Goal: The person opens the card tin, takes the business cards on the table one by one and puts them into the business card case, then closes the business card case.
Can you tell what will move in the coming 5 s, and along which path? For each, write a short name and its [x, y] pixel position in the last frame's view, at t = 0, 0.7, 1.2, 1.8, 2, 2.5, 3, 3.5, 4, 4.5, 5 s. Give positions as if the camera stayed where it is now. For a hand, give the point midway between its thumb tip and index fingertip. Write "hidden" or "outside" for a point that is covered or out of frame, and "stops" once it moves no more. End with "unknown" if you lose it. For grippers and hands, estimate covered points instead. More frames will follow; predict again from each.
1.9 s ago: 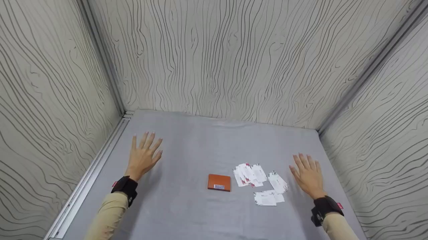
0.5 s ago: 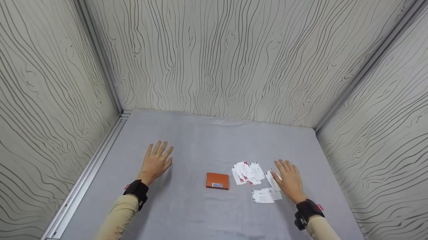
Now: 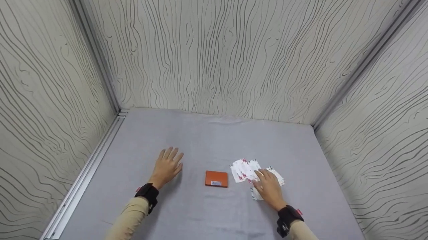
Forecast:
left hand: [188, 164] [207, 178] [216, 184] [217, 185] [217, 185] [216, 185] [218, 182] [217, 175] [219, 169] [216, 179] [214, 183]
right hand: [259, 181] [239, 189] [234, 190] stops

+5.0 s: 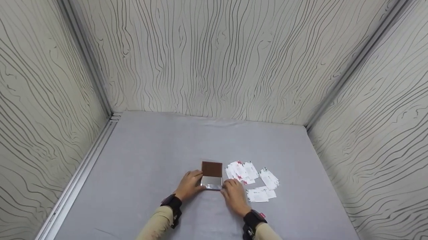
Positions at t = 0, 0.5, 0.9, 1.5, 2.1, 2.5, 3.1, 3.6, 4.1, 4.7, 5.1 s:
white business card: [258, 196] [258, 196] [257, 196] [255, 196] [256, 195] [256, 196] [257, 196] [251, 192] [236, 186] [220, 182] [214, 178]
right hand: [227, 194] [230, 193] [245, 194] [260, 200] [262, 201] [262, 201] [265, 195] [257, 191] [245, 185] [231, 183] [225, 179]

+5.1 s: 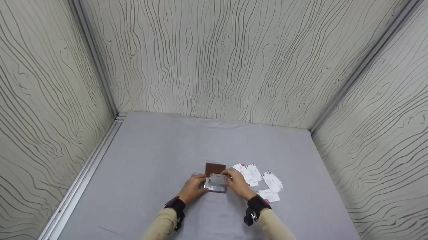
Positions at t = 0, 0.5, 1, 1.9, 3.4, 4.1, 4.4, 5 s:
right hand: [229, 181] [225, 182] [225, 183] [221, 188] [253, 199] [257, 204] stops

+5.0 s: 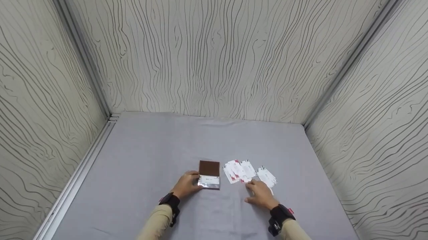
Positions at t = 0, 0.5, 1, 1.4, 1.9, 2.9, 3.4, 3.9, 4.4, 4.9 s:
white business card: hidden hidden [259, 190] [260, 191] [260, 193] [242, 183] [225, 177] [215, 175] [209, 175] [208, 176]
right hand: [250, 199] [251, 198] [260, 196] [267, 196] [265, 196] [249, 183] [235, 177] [225, 175] [219, 176] [219, 177]

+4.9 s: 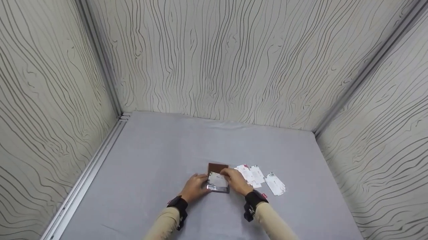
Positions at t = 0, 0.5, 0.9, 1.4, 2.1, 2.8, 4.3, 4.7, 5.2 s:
white business card: [276, 184] [276, 184] [276, 184] [276, 184] [276, 184] [272, 179] [274, 182] [271, 179] [259, 174]
right hand: [228, 181] [227, 184] [227, 186] [226, 186] [246, 185] [275, 188] [285, 187] [282, 182] [270, 177]

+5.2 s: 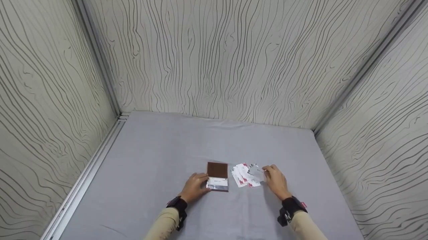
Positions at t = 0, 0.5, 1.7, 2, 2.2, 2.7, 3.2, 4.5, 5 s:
white business card: [257, 173] [247, 172] [219, 176] [218, 177] [218, 177] [217, 180] stops
right hand: [269, 176] [258, 174] [230, 178] [229, 179] [228, 179] [227, 181] [226, 184] [226, 186] [230, 184]

